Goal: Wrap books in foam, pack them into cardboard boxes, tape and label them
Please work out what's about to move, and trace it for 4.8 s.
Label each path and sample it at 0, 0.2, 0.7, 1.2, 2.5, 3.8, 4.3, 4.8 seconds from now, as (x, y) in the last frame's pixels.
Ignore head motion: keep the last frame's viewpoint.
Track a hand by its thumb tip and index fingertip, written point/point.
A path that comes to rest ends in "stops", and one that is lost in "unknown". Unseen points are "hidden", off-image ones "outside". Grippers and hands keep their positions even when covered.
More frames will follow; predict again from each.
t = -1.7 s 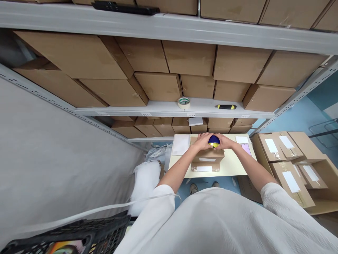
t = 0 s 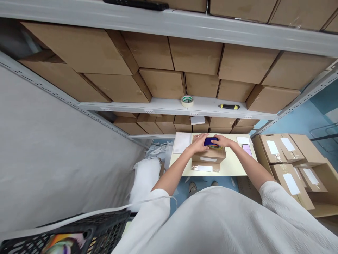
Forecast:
blue and orange tape dispenser: (211, 143) (208, 142) (208, 142) (211, 143) (244, 145) (236, 149) (235, 145) (235, 143)
left hand: (208, 148)/(210, 135) (201, 149)/(201, 134) (199, 153)/(199, 137) (199, 153)/(200, 137) (197, 153)/(197, 138) (200, 153)/(199, 137) (199, 153)/(199, 138) (202, 146)/(195, 135)
right hand: (211, 141)/(213, 141) (209, 143)/(214, 142) (211, 144)/(215, 143) (213, 145)/(216, 144) (241, 148)/(242, 147) (229, 149)/(232, 147) (234, 150)/(235, 150) (230, 143)/(232, 141)

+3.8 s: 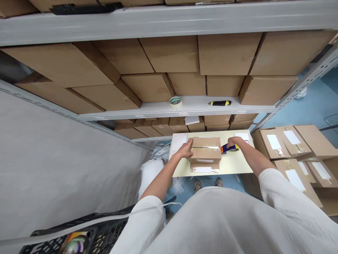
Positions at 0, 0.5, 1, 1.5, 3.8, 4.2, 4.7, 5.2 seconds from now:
small cardboard box: (205, 152) (205, 152) (205, 152) (204, 152) (204, 145) stops
left hand: (193, 154)/(193, 137) (193, 154)/(193, 138) (195, 147)/(188, 135) (195, 143)/(190, 136) (188, 145)/(187, 144) (197, 146)/(202, 144) (192, 163)/(191, 147) (191, 167)/(193, 147)
right hand: (225, 147)/(228, 145) (231, 147)/(232, 147) (225, 141)/(228, 138) (210, 143)/(219, 136) (225, 139)/(223, 142) (209, 145)/(204, 145) (216, 150)/(217, 143) (214, 157)/(212, 137)

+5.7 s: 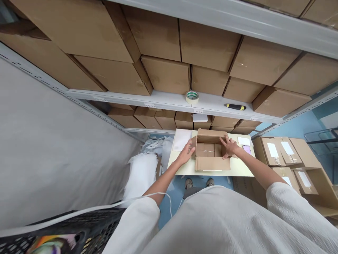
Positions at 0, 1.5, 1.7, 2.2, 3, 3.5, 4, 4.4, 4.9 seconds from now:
white foam-wrapped book: (182, 140) (180, 135) (185, 130) (215, 140) (213, 151) (213, 151) hidden hidden hidden
left hand: (194, 148)/(191, 139) (178, 142)/(172, 139) (179, 137)/(173, 134) (204, 138)/(204, 135) (193, 135)/(195, 133) (195, 162)/(198, 149) (200, 149)/(203, 143) (205, 153)/(206, 146) (204, 153)/(205, 147)
right hand: (222, 160)/(220, 138) (223, 160)/(221, 139) (222, 160)/(220, 138) (222, 159)/(224, 137) (242, 138)/(239, 133) (225, 144)/(228, 134) (230, 145)/(225, 142) (236, 151)/(235, 149) (235, 154)/(234, 153)

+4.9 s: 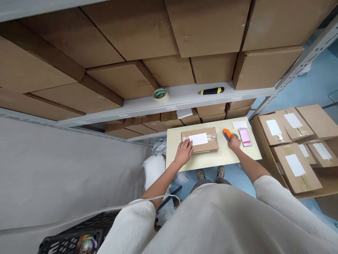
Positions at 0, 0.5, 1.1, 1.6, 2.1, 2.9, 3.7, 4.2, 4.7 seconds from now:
blue and orange tape dispenser: (228, 135) (227, 127) (199, 135) (202, 136) (195, 138) (198, 136) (195, 130) (197, 134) (195, 134)
left hand: (192, 148)/(193, 141) (192, 148)/(193, 141) (191, 148)/(193, 142) (192, 133)/(191, 132) (190, 136)/(183, 132) unknown
right hand: (230, 141)/(229, 139) (231, 131)/(231, 128) (209, 133)/(207, 134) (209, 131)/(210, 133) (201, 143)/(203, 135) (209, 138)/(207, 132) (207, 133)/(205, 127) (209, 138)/(207, 132) (205, 138)/(205, 131)

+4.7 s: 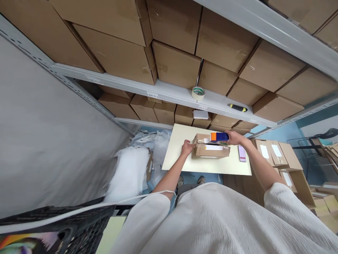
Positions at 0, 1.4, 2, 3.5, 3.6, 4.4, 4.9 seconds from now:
blue and orange tape dispenser: (220, 137) (219, 141) (220, 145) (230, 148) (230, 147) (229, 148) (226, 149)
left hand: (195, 144)/(190, 142) (203, 148)/(203, 139) (203, 148)/(203, 139) (205, 147)/(205, 139) (210, 149)/(210, 140) unknown
right hand: (224, 143)/(224, 138) (226, 146)/(225, 141) (229, 150)/(225, 143) (240, 151)/(236, 146) (239, 151)/(235, 146) (231, 154)/(232, 151) (228, 153)/(229, 152)

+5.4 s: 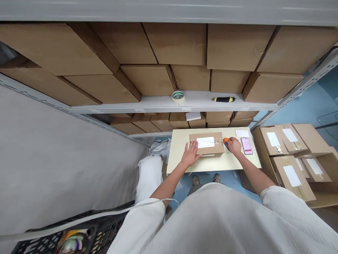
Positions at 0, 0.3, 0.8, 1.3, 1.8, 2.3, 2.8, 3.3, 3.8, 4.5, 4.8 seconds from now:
left hand: (201, 154)/(199, 141) (199, 153)/(196, 141) (200, 149)/(198, 140) (227, 144)/(230, 139) (239, 142)/(241, 138) (239, 141)/(240, 138) (242, 135)/(243, 132) (243, 131)/(240, 127) stops
right hand: (229, 140)/(229, 140) (218, 141)/(219, 136) (220, 142)/(221, 138) (247, 141)/(245, 140) (247, 139)/(247, 136) (248, 135)/(248, 133) (249, 131)/(248, 128) (247, 131)/(244, 127) stops

